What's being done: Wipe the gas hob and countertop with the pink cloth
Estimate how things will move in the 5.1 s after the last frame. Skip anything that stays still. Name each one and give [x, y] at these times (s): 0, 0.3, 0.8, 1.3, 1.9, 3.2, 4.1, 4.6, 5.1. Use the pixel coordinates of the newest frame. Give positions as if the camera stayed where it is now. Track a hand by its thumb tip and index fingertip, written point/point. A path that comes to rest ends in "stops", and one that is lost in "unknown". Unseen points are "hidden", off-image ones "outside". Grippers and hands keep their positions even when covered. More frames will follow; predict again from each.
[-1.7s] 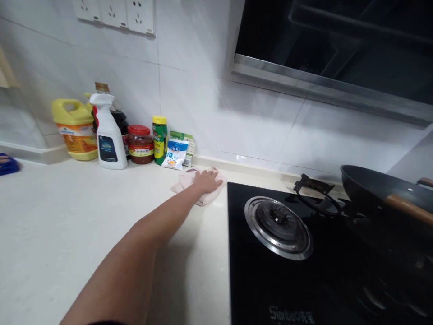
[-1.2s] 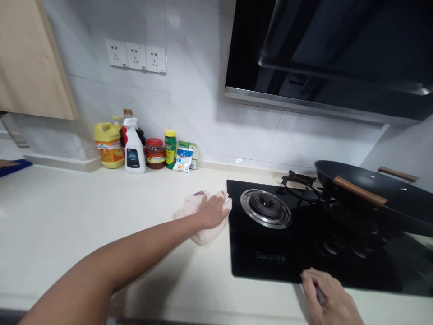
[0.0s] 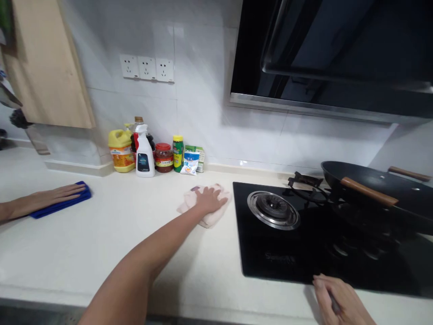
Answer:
pink cloth: [205, 205] [213, 233] [205, 300] [260, 311] [172, 303] [174, 299] [268, 312] [274, 308] [257, 315]
left hand: [227, 198]/[220, 191] [241, 226]/[234, 216] [252, 324]/[247, 284] outside outside/[208, 307] [188, 318]/[190, 293] [296, 321]/[291, 311] outside/[308, 318] [235, 231]/[237, 221]

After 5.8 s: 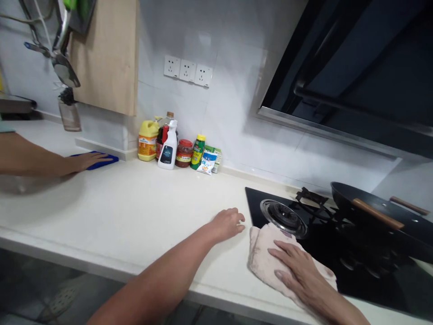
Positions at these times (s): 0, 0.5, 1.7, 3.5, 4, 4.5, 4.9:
pink cloth: [283, 262] [259, 218] [295, 209] [304, 212] [311, 223] [319, 250] [289, 246]
left hand: [244, 228]/[244, 224] [248, 216]/[249, 213] [243, 218]/[241, 221] [241, 223]/[240, 225] [242, 223]/[241, 225] [244, 227]/[243, 230] [245, 229]/[244, 231]
right hand: [281, 272]/[271, 252] [246, 210]/[245, 209] [293, 208]/[293, 206] [298, 208]/[297, 205] [303, 218]/[300, 220] [301, 234]/[299, 234] [274, 231]/[273, 226]

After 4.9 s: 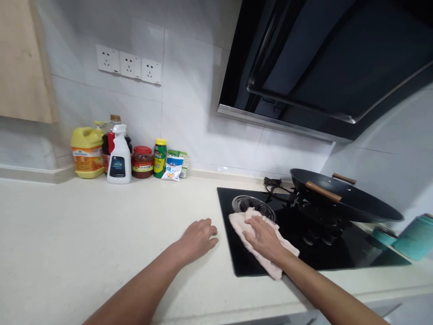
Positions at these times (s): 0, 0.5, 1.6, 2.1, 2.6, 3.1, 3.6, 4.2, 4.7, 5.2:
pink cloth: [260, 241] [228, 207] [286, 230] [276, 210] [267, 203] [249, 202] [227, 200] [230, 220] [225, 209] [253, 266]
left hand: [216, 237]/[215, 239] [213, 236]/[214, 237] [214, 232]/[214, 235] [214, 235]/[215, 237] [212, 234]/[212, 237] [214, 236]/[215, 237] [211, 236]/[213, 236] [208, 225]/[209, 228] [209, 226]/[210, 229] [207, 224]/[207, 226]
right hand: [246, 230]/[245, 224] [219, 203]/[225, 198] [282, 218]/[281, 216] [268, 201]/[268, 199] [260, 196]/[259, 192] unknown

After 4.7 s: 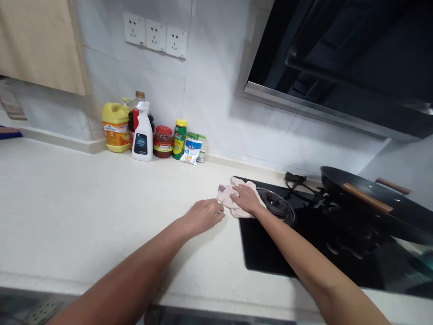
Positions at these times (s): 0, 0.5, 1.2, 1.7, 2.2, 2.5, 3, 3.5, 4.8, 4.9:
pink cloth: [239, 198] [265, 261] [282, 289] [277, 254] [290, 222] [295, 209] [295, 217] [269, 263] [407, 285] [405, 288]
left hand: [222, 213]/[222, 215] [220, 210]/[220, 212] [223, 233]/[222, 229] [201, 254]/[197, 244] [199, 251]/[194, 242] [197, 250]/[192, 242] [195, 247]/[189, 240] [193, 245]/[187, 236] stops
right hand: [232, 195]/[233, 188] [258, 260]/[256, 246] [275, 260]/[277, 265] [271, 233]/[262, 221] [290, 222]/[286, 214] [292, 207]/[293, 199] [292, 217]/[294, 211] [257, 269]/[259, 256] [411, 288]/[414, 286] [402, 287]/[408, 287]

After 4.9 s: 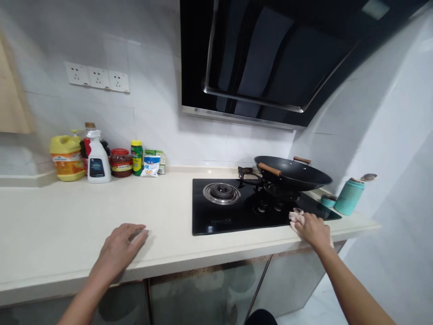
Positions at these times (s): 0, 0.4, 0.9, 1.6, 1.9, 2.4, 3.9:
pink cloth: [300, 221] [249, 226] [231, 223] [231, 215] [233, 211] [246, 198] [279, 219]
left hand: [146, 232]/[143, 231] [146, 233]/[144, 230] [146, 232]/[143, 231] [146, 233]/[144, 231] [145, 232]/[143, 231] [145, 234]/[143, 234] [201, 207]/[202, 204]
right hand: [298, 221]/[302, 220] [249, 230]/[248, 217] [230, 205]/[227, 206] [213, 228]/[216, 212] [227, 211]/[226, 202] [238, 192]/[240, 193] [277, 213]/[274, 209]

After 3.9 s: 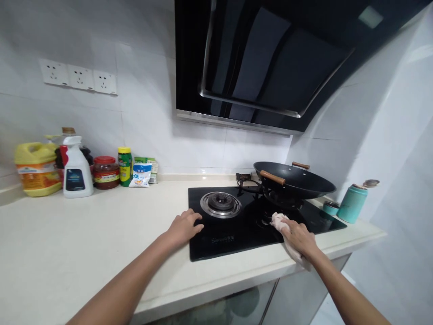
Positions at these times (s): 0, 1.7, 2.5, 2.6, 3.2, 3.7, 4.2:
pink cloth: [287, 233] [228, 193] [203, 195] [199, 196] [202, 218] [221, 227] [217, 230]
left hand: [201, 224]/[201, 220] [201, 233]/[200, 230] [201, 232]/[198, 228] [201, 232]/[198, 229] [191, 215]/[193, 214] [193, 213]/[193, 220] [192, 215]/[193, 220]
right hand: [284, 227]/[280, 221] [222, 189]/[223, 189] unknown

